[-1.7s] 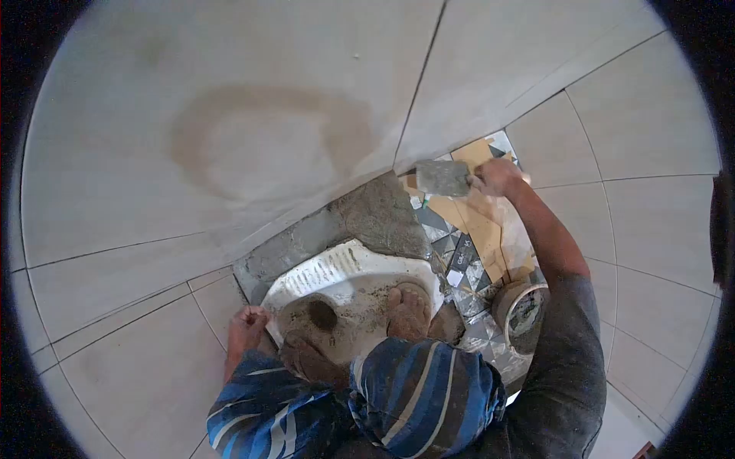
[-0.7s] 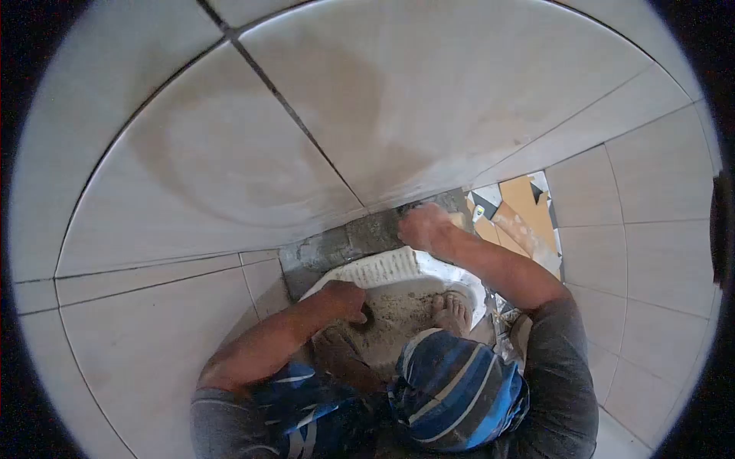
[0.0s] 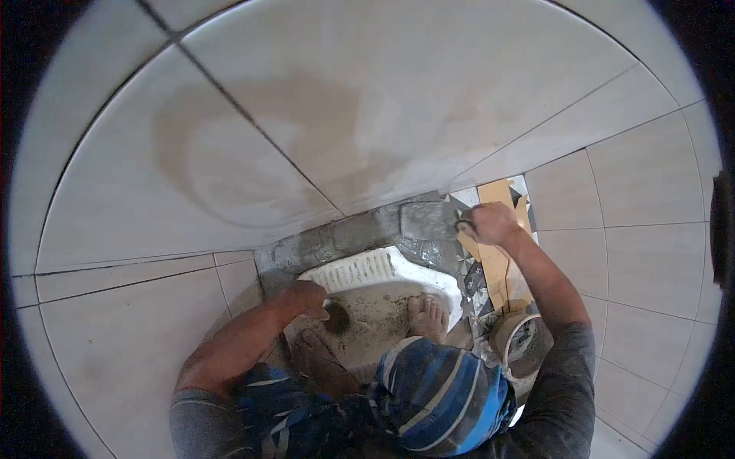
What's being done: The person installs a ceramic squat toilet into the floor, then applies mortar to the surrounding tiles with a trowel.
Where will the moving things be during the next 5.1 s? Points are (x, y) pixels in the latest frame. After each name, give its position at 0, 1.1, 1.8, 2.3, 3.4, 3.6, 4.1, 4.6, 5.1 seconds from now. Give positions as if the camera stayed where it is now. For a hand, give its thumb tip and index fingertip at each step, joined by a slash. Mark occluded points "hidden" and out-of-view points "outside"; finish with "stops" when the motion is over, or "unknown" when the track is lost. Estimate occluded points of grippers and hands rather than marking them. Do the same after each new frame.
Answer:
metal trowel with wooden handle: (434, 220) (394, 219) (408, 219) (434, 223) (413, 229) (403, 224) (445, 231) (439, 251) (435, 236)
right hand: (464, 226)/(474, 222) (417, 227)/(425, 223) (428, 223)/(435, 220) (464, 232)/(469, 228) (435, 237)/(440, 235) (418, 228)/(425, 230) (472, 247)/(481, 248) (464, 268)/(472, 272) (455, 251)/(461, 249)

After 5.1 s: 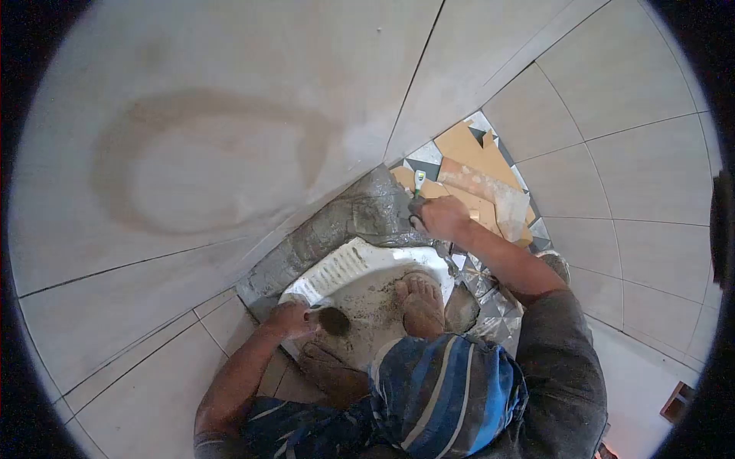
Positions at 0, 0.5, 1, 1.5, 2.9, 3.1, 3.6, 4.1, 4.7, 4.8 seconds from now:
metal trowel with wooden handle: (395, 212) (427, 188) (453, 202) (400, 212) (538, 277) (540, 282) (536, 285) (543, 283) (551, 287) (560, 292)
left hand: (315, 331)/(303, 318) (315, 331)/(302, 318) (311, 331)/(298, 320) (314, 328)/(302, 316) (327, 326)/(314, 318) (328, 321)/(316, 312) (336, 312)/(325, 302) (345, 321)/(333, 311) (359, 311)/(341, 299) (391, 300)/(370, 285)
right hand: (421, 221)/(429, 216) (456, 197)/(465, 194) (475, 210)/(484, 206) (435, 217)/(444, 213) (524, 300)/(525, 302) (521, 290)/(523, 294) (530, 304)/(531, 305) (527, 298)/(527, 299) (539, 313)/(539, 313) (542, 316)/(543, 314)

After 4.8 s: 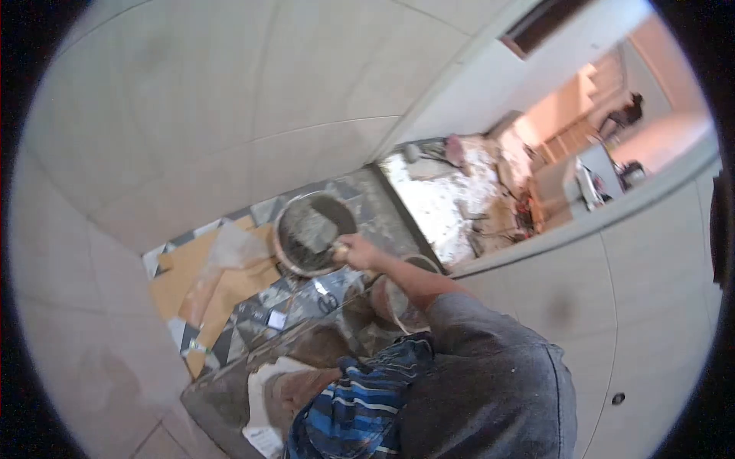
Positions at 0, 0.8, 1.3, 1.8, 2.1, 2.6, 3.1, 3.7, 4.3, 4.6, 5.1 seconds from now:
metal trowel with wooden handle: (315, 231) hidden hidden outside outside outside outside outside outside outside outside
left hand: (287, 434)/(279, 435) outside outside outside outside outside outside outside outside outside outside
right hand: (336, 260)/(336, 254) (295, 357)/(269, 355) (287, 442)/(271, 448) outside outside outside outside outside outside outside outside

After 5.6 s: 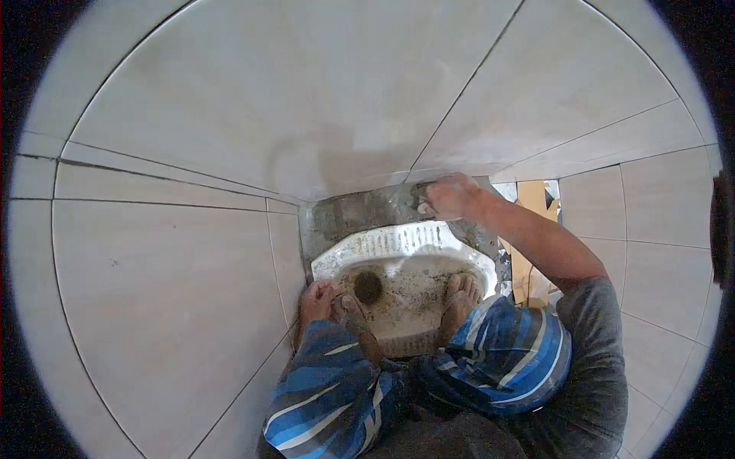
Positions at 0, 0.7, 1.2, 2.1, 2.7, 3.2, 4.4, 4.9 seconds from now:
metal trowel with wooden handle: (402, 202) (407, 201) (387, 203) (426, 204) (462, 196) (472, 210) (498, 200) (540, 196)
left hand: (331, 289)/(332, 286) (332, 289)/(331, 288) (333, 292)/(332, 289) (328, 290)/(329, 289) (336, 282)/(336, 287) (326, 267)/(324, 272) (447, 237)/(439, 196) (443, 260)/(421, 234)
right hand: (427, 211)/(437, 204) (436, 213)/(441, 200) (409, 210)/(420, 204) (457, 218)/(469, 212) (489, 207)/(505, 208) (500, 225)/(504, 220) (526, 212)/(531, 208) (561, 206)/(569, 203)

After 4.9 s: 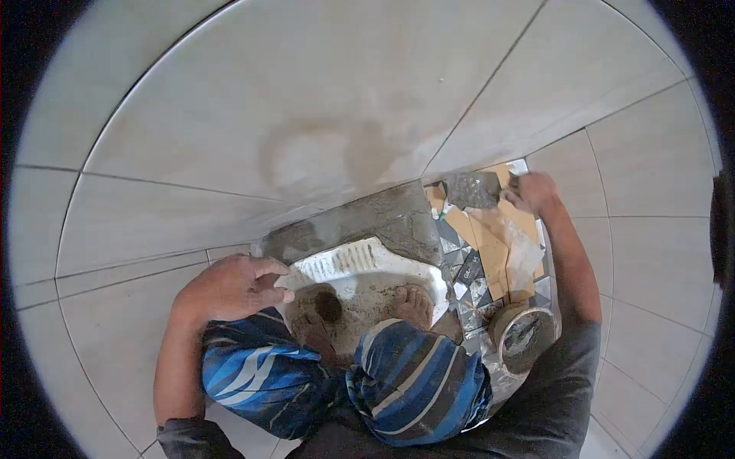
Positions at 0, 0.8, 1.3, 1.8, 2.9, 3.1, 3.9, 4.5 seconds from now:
metal trowel with wooden handle: (477, 189) (421, 211) (427, 233) (429, 233) (532, 336) (536, 335) (514, 311) (319, 236)
left hand: (290, 301)/(284, 275) (260, 284)/(253, 270) (274, 271)/(268, 255) (283, 275)/(281, 254) (313, 280)/(316, 266) (320, 283)/(321, 270) (258, 284)/(259, 274) (248, 291)/(246, 287)
right hand: (504, 196)/(517, 189) (453, 225)/(463, 213) (459, 245)/(470, 233) (465, 244)/(473, 233) (517, 356)/(518, 356) (519, 357)/(520, 356) (507, 348)/(513, 334) (356, 255)/(348, 239)

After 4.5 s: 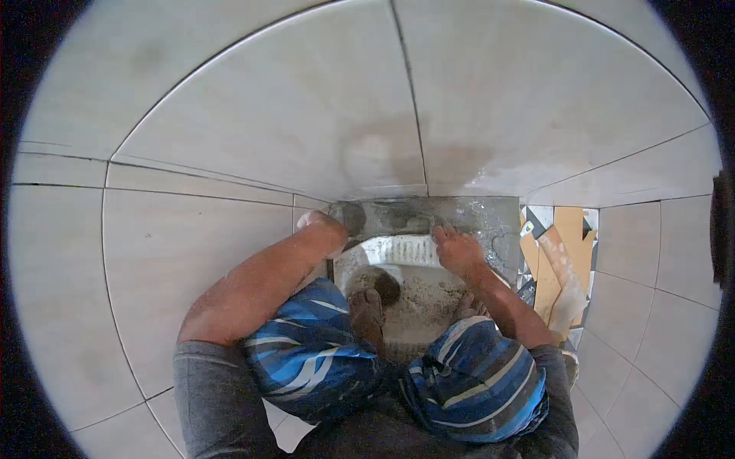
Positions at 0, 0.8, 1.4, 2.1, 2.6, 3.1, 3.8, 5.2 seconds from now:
metal trowel with wooden handle: (413, 218) (404, 211) (400, 214) (427, 214) (452, 213) (474, 217) (422, 212) (506, 230)
left hand: (326, 251)/(323, 246) (332, 265)/(333, 257) (349, 274)/(347, 264) (355, 274)/(348, 260) (352, 271)/(344, 259) (357, 270)/(349, 257) (359, 275)/(358, 260) (353, 262)/(343, 251)
right hand: (444, 248)/(441, 231) (430, 229)/(434, 217) (421, 226)/(435, 223) (456, 228)/(463, 223) (476, 225)/(486, 223) (502, 238)/(510, 232) (448, 228)/(448, 223) (525, 253)/(530, 251)

